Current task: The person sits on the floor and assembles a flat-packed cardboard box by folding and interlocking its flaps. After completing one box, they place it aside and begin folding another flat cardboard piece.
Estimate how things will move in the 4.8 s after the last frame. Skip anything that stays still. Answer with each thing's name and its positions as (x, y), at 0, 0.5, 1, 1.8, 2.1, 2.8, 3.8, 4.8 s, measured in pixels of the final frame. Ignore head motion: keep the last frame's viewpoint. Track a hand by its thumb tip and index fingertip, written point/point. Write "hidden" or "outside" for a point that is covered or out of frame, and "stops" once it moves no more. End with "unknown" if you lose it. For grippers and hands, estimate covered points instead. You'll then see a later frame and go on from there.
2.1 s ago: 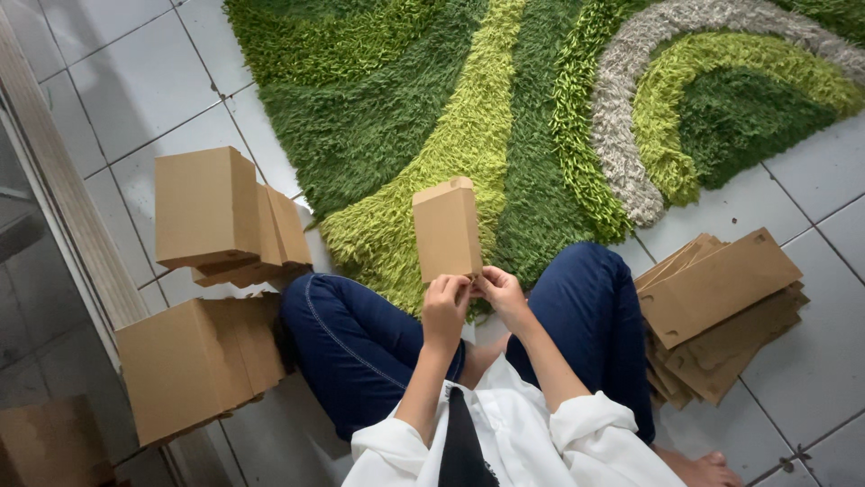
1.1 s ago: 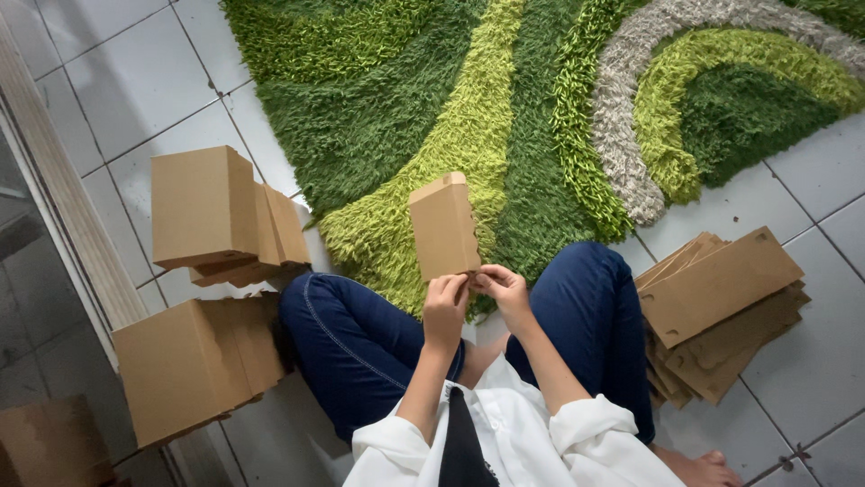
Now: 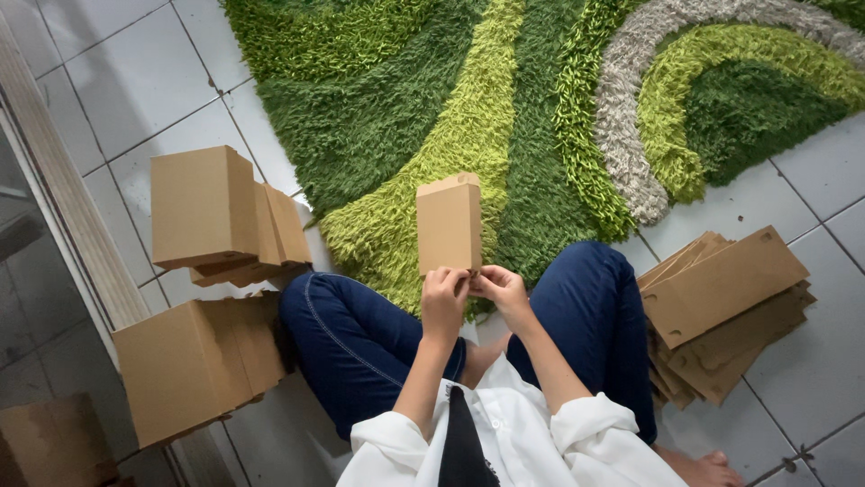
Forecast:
small brown cardboard box: (449, 225) (451, 222) (451, 223) (453, 223) (453, 224) (451, 225) (463, 223) (474, 214)
left hand: (466, 280)/(466, 278) (468, 281)/(467, 277) (468, 281)/(466, 277) (472, 282)/(470, 278) (471, 282)/(471, 279) (470, 282)/(469, 279) (468, 302)/(473, 274) (454, 265)/(454, 262)
right hand: (474, 277)/(472, 270) (478, 271)/(475, 265) (476, 274)/(477, 270) (481, 275)/(481, 267) (477, 277)/(478, 270) (474, 279)/(475, 269) (479, 278)/(480, 274) (461, 268)/(460, 257)

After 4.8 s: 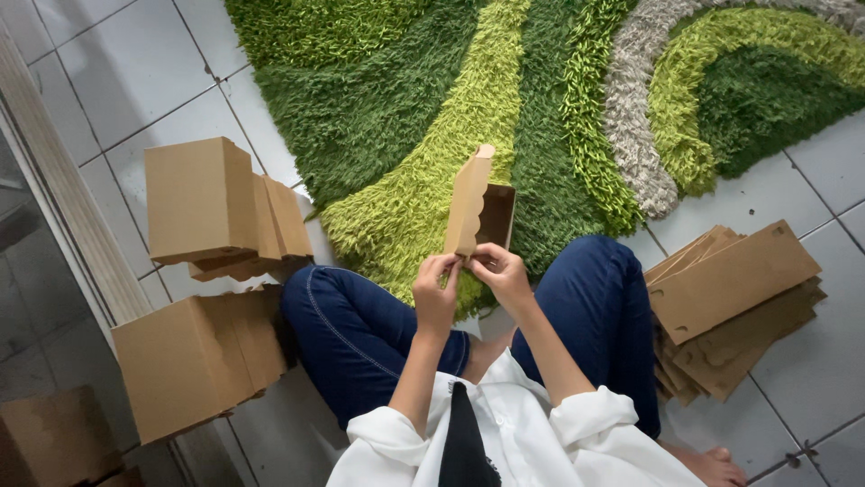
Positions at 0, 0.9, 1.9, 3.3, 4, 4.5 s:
small brown cardboard box: (480, 210) (477, 211) (479, 211) (465, 208) (471, 215) (472, 233)
left hand: (459, 262)/(459, 259) (462, 272)/(457, 261) (457, 267)/(453, 262) (459, 297)/(450, 261) (461, 264)/(461, 266) (435, 270)/(431, 261)
right hand: (466, 264)/(465, 253) (470, 260)/(469, 260) (457, 260)/(456, 260) (460, 262)/(465, 256) (504, 264)/(506, 245) (533, 204)/(525, 205)

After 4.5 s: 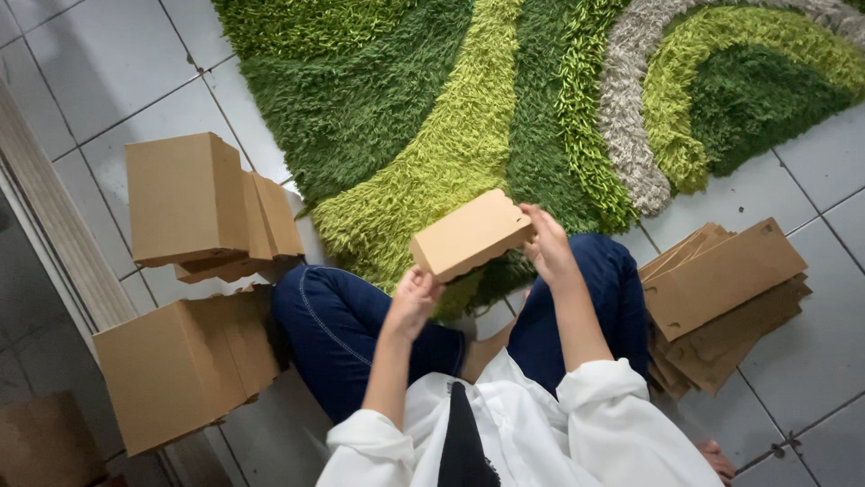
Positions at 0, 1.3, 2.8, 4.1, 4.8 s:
small brown cardboard box: (470, 235) (432, 245) (436, 255) stops
left hand: (434, 273)/(429, 264) (449, 289)/(441, 288) (462, 296)/(460, 291) (463, 286)/(461, 285) (454, 305)/(464, 291)
right hand: (533, 206)/(524, 206) (472, 279)/(468, 274) (476, 291)/(476, 288) stops

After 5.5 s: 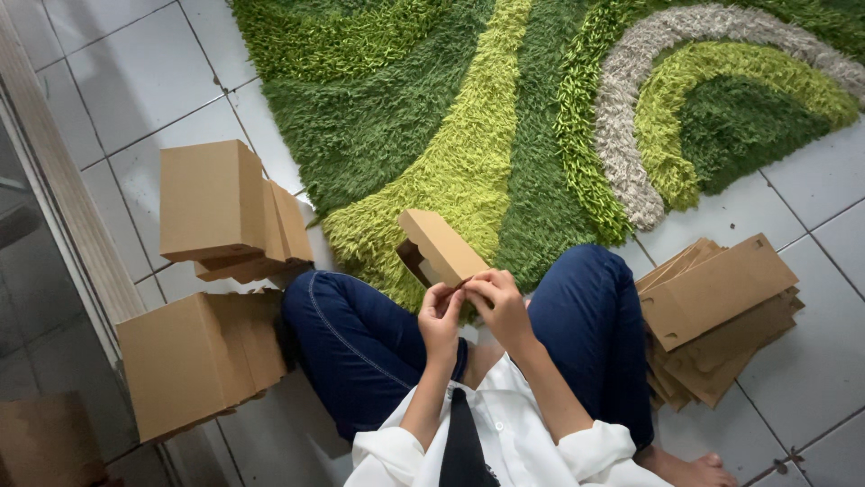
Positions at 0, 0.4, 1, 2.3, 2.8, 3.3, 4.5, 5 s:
small brown cardboard box: (441, 252) (440, 252) (443, 251) (440, 246) (449, 243) (459, 242) (465, 238) (468, 233)
left hand: (462, 292)/(452, 284) (460, 290)/(453, 288) (471, 285)/(467, 285) (430, 291)/(409, 284) (461, 292)/(434, 258) (467, 289)/(459, 255) (475, 291)/(467, 258) (458, 240)/(443, 222)
right hand: (466, 293)/(467, 291) (468, 289)/(468, 291) (475, 287)/(482, 283) (477, 279)/(483, 254) (477, 273)/(492, 250) (492, 271)/(503, 251) (482, 271)/(498, 247) (469, 218)/(480, 190)

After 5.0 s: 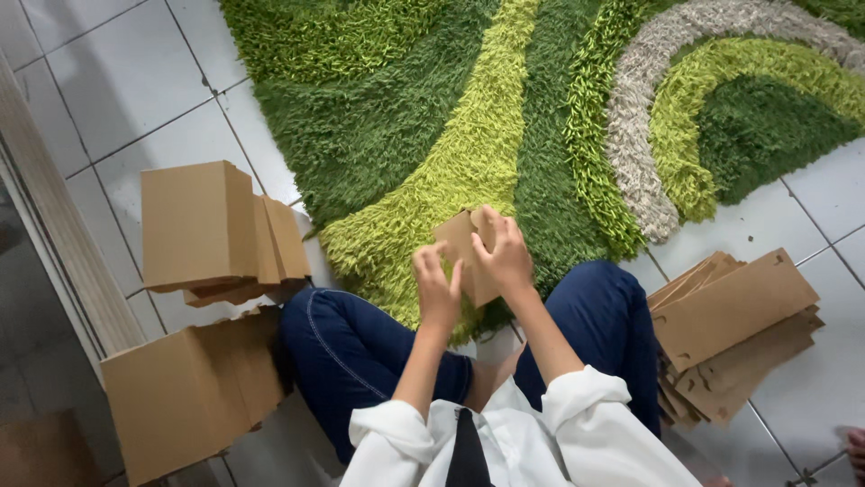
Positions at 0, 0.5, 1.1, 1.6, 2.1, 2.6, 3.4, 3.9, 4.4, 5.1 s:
small brown cardboard box: (472, 254) (483, 256) (483, 264) (476, 268) (452, 273) (460, 272) stops
left hand: (461, 262)/(445, 243) (469, 229)/(467, 212) (467, 238)/(468, 222) (456, 235)/(451, 224) (419, 247)/(414, 240) (416, 284)/(411, 280) (435, 260)/(412, 233) (423, 261)/(419, 246) (421, 258)/(419, 249) (434, 286)/(406, 267)
right hand: (473, 239)/(485, 209) (473, 222)/(482, 210) (481, 223)/(482, 214) (464, 238)/(471, 217) (447, 290)/(451, 253) (469, 303)/(437, 289) (477, 256)/(467, 228) (498, 270)/(508, 248) (496, 284)/(502, 280) (508, 273)/(506, 261)

